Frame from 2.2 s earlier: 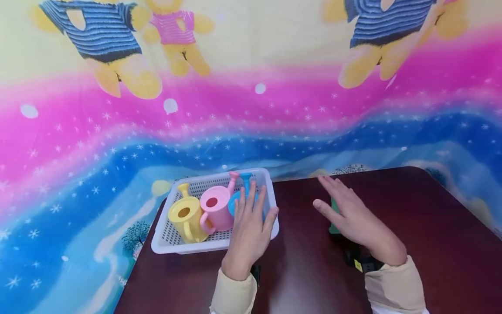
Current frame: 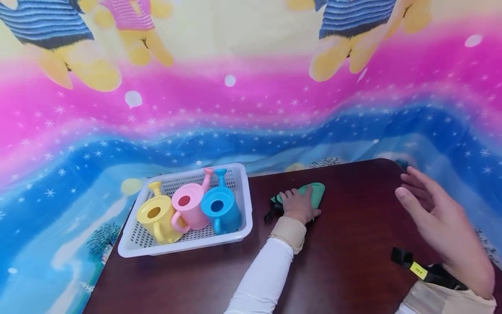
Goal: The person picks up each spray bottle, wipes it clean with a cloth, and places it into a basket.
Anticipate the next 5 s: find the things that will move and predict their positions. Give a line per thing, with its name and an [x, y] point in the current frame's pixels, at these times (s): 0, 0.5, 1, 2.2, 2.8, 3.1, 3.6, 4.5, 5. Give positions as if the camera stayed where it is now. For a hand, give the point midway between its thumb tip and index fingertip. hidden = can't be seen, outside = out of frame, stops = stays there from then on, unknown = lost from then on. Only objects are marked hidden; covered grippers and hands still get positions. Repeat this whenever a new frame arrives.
green cloth: [306, 194] [315, 219] [257, 187] [117, 197] [117, 197] [118, 197] [122, 194] [150, 189] [193, 179]
blue watering can: [220, 209] [220, 209] [220, 209] [220, 209] [213, 207] [215, 204] [210, 199] [282, 168] [302, 163]
left hand: [319, 198] [320, 219] [259, 189] [123, 194] [124, 194] [125, 194] [128, 193] [156, 188] [197, 177]
right hand: [406, 180] [379, 180] [304, 188] [211, 224] [220, 208] [224, 202] [244, 185] [317, 173] [343, 169]

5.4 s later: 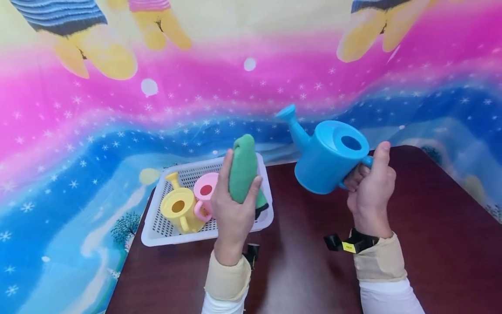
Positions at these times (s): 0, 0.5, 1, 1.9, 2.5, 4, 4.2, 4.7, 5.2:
green cloth: [244, 170] [259, 171] [260, 172] [279, 179] [281, 182] [275, 178] [279, 180] [298, 186] [307, 191]
blue watering can: [331, 157] [314, 164] [310, 168] [324, 159] [332, 156] [314, 165] [316, 163] [323, 150] [330, 142]
left hand: [249, 165] [263, 167] [263, 168] [285, 176] [287, 179] [283, 176] [287, 179] [305, 186] [313, 192]
right hand: [381, 163] [362, 165] [355, 166] [372, 164] [382, 165] [354, 166] [356, 164] [362, 163] [368, 162]

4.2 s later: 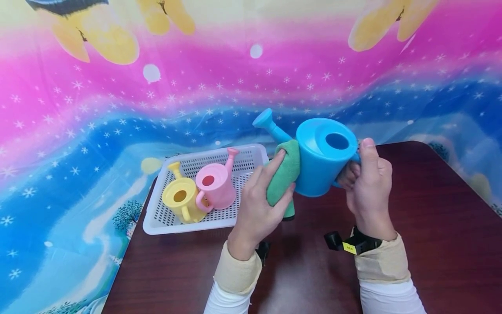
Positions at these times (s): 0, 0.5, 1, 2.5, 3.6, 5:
green cloth: [284, 174] [303, 181] [312, 186] [308, 181] [279, 168] [253, 164]
blue watering can: [323, 157] [330, 144] [338, 136] [321, 141] [325, 152] [336, 164]
left hand: [293, 172] [310, 180] [318, 187] [313, 181] [286, 166] [258, 159]
right hand: [365, 160] [372, 158] [378, 157] [351, 160] [370, 161] [383, 173]

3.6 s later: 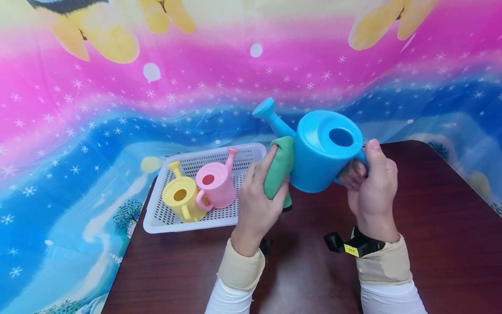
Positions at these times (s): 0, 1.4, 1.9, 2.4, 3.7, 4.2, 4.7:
green cloth: [279, 167] [253, 163] [255, 164] [273, 165] [282, 181] [284, 181] [293, 176]
blue watering can: [325, 151] [336, 163] [336, 169] [337, 175] [343, 160] [342, 158] [341, 146]
left hand: [286, 165] [258, 158] [260, 164] [275, 172] [291, 171] [293, 170] [298, 172]
right hand: [370, 160] [383, 172] unknown

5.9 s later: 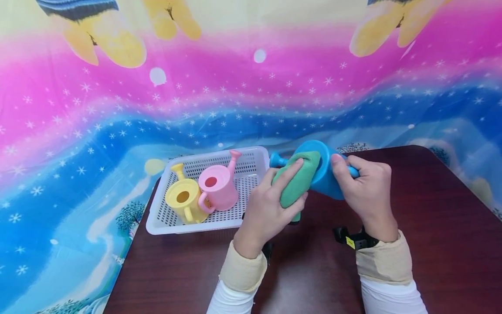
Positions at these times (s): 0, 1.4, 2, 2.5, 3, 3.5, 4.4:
green cloth: [299, 179] [291, 178] [292, 179] [296, 181] [296, 181] [288, 176] [297, 207]
blue watering can: [324, 170] [326, 177] [338, 166] [338, 155] [348, 150] [345, 149] [337, 154]
left hand: [307, 180] [299, 175] [300, 176] [304, 175] [302, 173] [289, 164] [307, 185]
right hand: [348, 172] [353, 178] [375, 169] [385, 162] [400, 161] [401, 163] [396, 174]

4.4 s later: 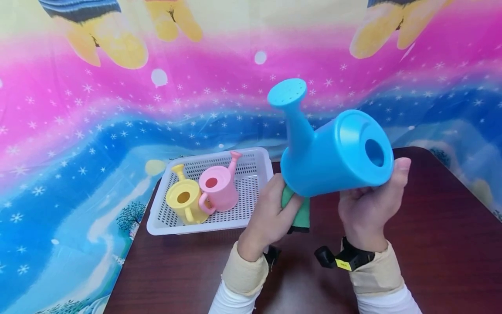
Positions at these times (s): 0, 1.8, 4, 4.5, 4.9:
green cloth: [297, 208] [287, 182] [286, 196] [285, 194] [289, 218]
blue watering can: [337, 154] [339, 195] hidden hidden [351, 177]
left hand: [307, 186] [296, 187] [299, 202] [298, 195] [306, 198]
right hand: [395, 174] [378, 179] unknown

